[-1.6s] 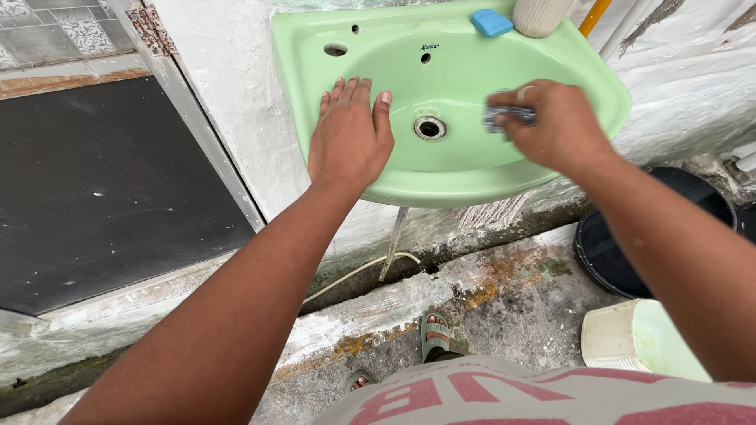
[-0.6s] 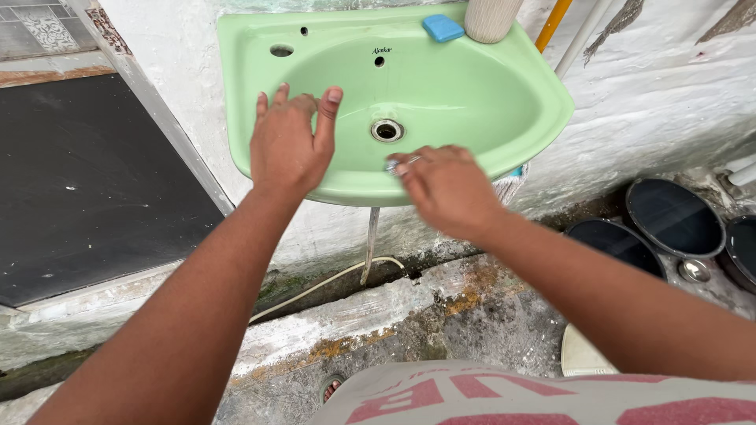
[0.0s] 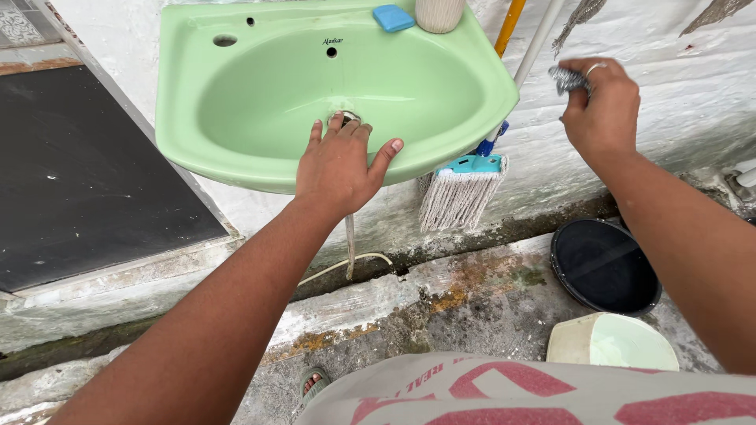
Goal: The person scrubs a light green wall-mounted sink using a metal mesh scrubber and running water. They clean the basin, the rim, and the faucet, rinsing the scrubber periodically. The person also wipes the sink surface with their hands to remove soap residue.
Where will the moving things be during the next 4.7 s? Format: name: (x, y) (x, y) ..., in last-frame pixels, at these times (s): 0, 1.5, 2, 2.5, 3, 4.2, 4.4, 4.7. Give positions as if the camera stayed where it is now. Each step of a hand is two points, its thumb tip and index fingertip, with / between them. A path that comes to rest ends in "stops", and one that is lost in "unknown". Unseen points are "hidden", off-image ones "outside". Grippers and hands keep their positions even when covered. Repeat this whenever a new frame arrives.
grey metal mesh scrubber: (568, 80) (532, 99) (408, 93) outside outside (467, 122) (438, 147) (446, 140)
left hand: (395, 143)/(362, 129) (398, 144)/(383, 174) (368, 16)/outside outside outside (337, 109)/(322, 159) (335, 105)/(322, 157) (330, 118)/(315, 149)
right hand: (578, 92)/(562, 63) (547, 114)/(524, 89) (415, 99)/(398, 73) outside outside (471, 126)/(460, 124) (421, 160)/(410, 147) (437, 148)/(423, 136)

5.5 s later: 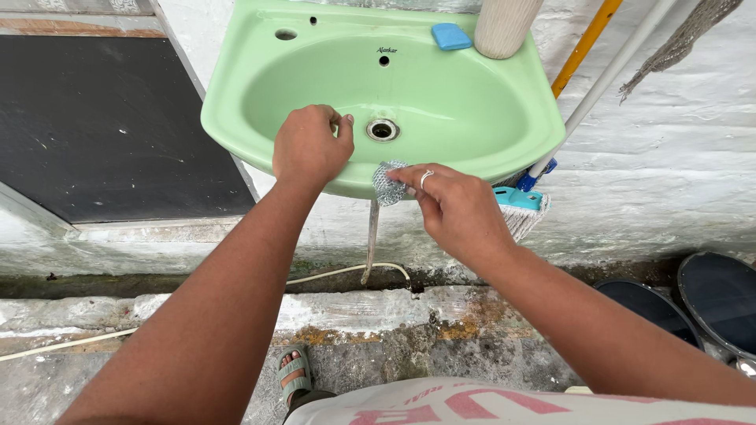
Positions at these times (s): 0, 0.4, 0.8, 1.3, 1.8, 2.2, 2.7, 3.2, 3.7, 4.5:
grey metal mesh scrubber: (392, 183) (363, 75) (306, 20) (272, 30) (275, 62) (267, 97) (309, 144) (441, 170) (521, 165) (577, 162)
left hand: (347, 120)/(338, 123) (263, 80)/(243, 41) (253, 36)/(252, 25) (182, 44)/(253, 54) (238, 60)/(254, 52) (236, 104)/(242, 88) (286, 147)/(286, 133) (402, 193)/(405, 165) (512, 178)/(514, 157) (575, 141)/(574, 127)
right hand: (419, 192)/(397, 170) (364, 51)/(363, 44) (296, 38)/(308, 17) (251, 62)/(250, 50) (247, 101)/(252, 83) (247, 135)/(238, 118) (286, 174)/(286, 162) (412, 196)/(414, 199) (520, 187)/(515, 187) (571, 152)/(568, 158)

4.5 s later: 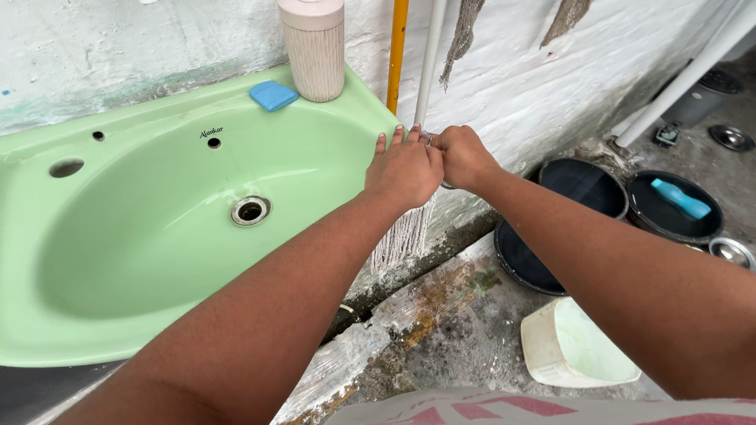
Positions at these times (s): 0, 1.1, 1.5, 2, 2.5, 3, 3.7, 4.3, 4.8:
grey metal mesh scrubber: (439, 159) (364, 115) (406, 171) (381, 87) (418, 167) (362, 116) (349, 97) (416, 133) (410, 200)
left hand: (428, 149)/(421, 133) (327, 195)/(306, 199) (316, 208)/(309, 208) (305, 201)/(294, 188) (290, 238)/(296, 235) (299, 231)/(299, 242) (299, 234)/(294, 255) (302, 236)/(302, 248) (292, 222)/(295, 200)
right hand: (430, 153)/(430, 159) (379, 135)/(361, 104) (405, 139)/(382, 152) (393, 98)/(386, 91) (420, 133)/(405, 142) (367, 139)/(363, 113) (357, 120)/(349, 90) (420, 143)/(410, 148) (386, 209)/(416, 204)

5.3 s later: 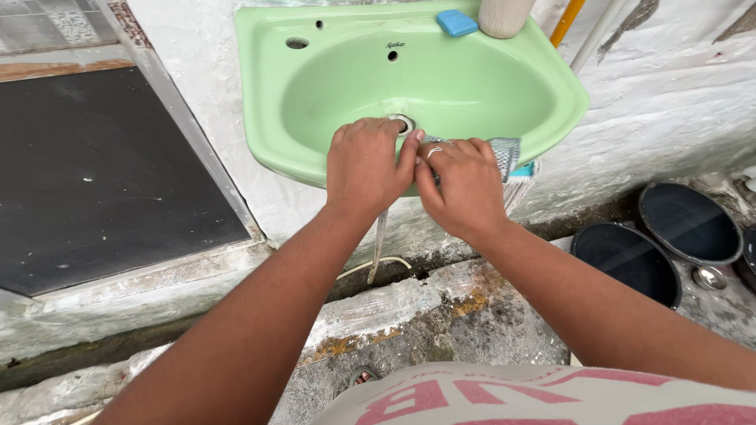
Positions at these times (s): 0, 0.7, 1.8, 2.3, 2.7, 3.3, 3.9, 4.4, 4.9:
grey metal mesh scrubber: (490, 155) (540, 147) (562, 104) outside outside outside outside outside outside
left hand: (412, 131)/(400, 137) (371, 173)/(358, 165) (495, 145)/(452, 174) outside outside outside outside outside outside
right hand: (426, 165)/(421, 159) (532, 160)/(515, 147) (586, 63)/(568, 79) outside outside outside outside outside outside

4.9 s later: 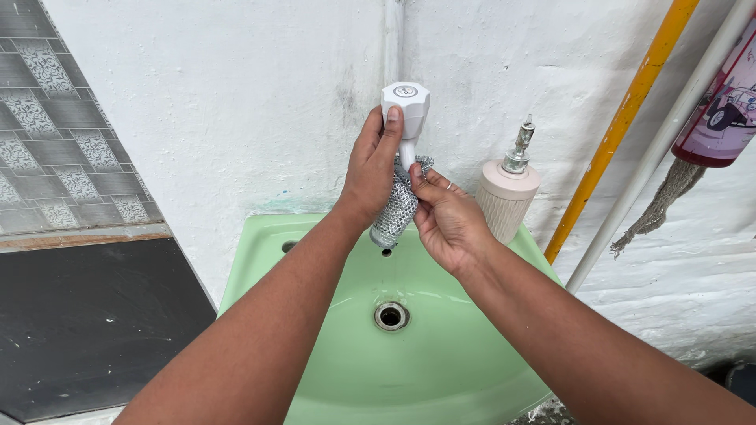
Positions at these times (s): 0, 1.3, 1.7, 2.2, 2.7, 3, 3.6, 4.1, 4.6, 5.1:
grey metal mesh scrubber: (399, 205) (400, 102) (396, 97) (402, 104) (401, 92) (404, 94) (412, 118) (400, 176) (396, 185) (396, 192)
left hand: (391, 110)/(411, 115) (390, 126)/(404, 116) (385, 124)/(396, 105) (394, 147)/(403, 112) (388, 143)/(388, 111) (387, 142)/(387, 110) (385, 142)/(391, 116) (379, 142)/(393, 121) stops
right hand: (417, 173)/(415, 168) (371, 98)/(381, 105) (381, 113)/(372, 107) (381, 108)/(383, 94) (394, 74)/(376, 89) (401, 79)/(379, 90) (420, 75)/(380, 82) (417, 156)/(421, 137) (406, 169)/(406, 150) (407, 171)/(398, 169)

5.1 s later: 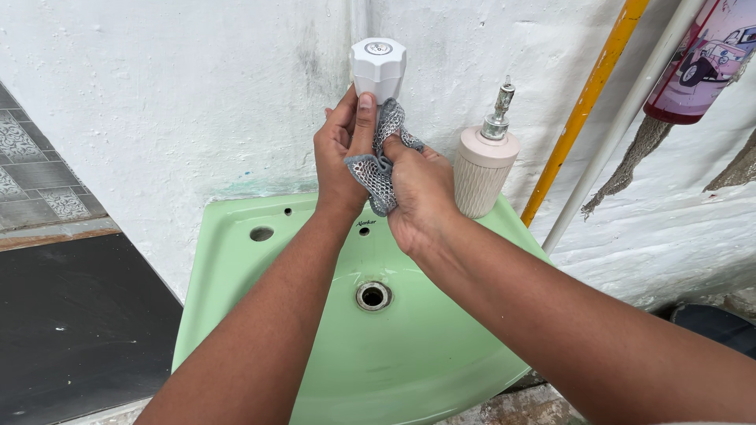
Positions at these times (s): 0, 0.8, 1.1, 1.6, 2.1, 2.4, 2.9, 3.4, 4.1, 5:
grey metal mesh scrubber: (380, 159) (381, 63) (369, 58) (382, 59) (380, 65) (384, 63) (363, 63) (368, 63) (363, 81) (368, 98)
left hand: (365, 100)/(367, 83) (350, 42)/(357, 34) (328, 62)/(312, 50) (362, 41)/(383, 37) (370, 68)/(367, 35) (335, 40)/(380, 23) (318, 51)/(347, 36) (353, 45)/(352, 22) (348, 79)/(380, 90) (351, 82)/(353, 62)
right hand: (391, 135)/(382, 135) (382, 19)/(363, 41) (365, 33)/(351, 45) (408, 55)/(386, 56) (405, 49)/(382, 58) (415, 77)/(397, 66) (356, 38)/(346, 56) (387, 25)/(368, 18) (381, 37)/(350, 44) (395, 18)/(381, 57)

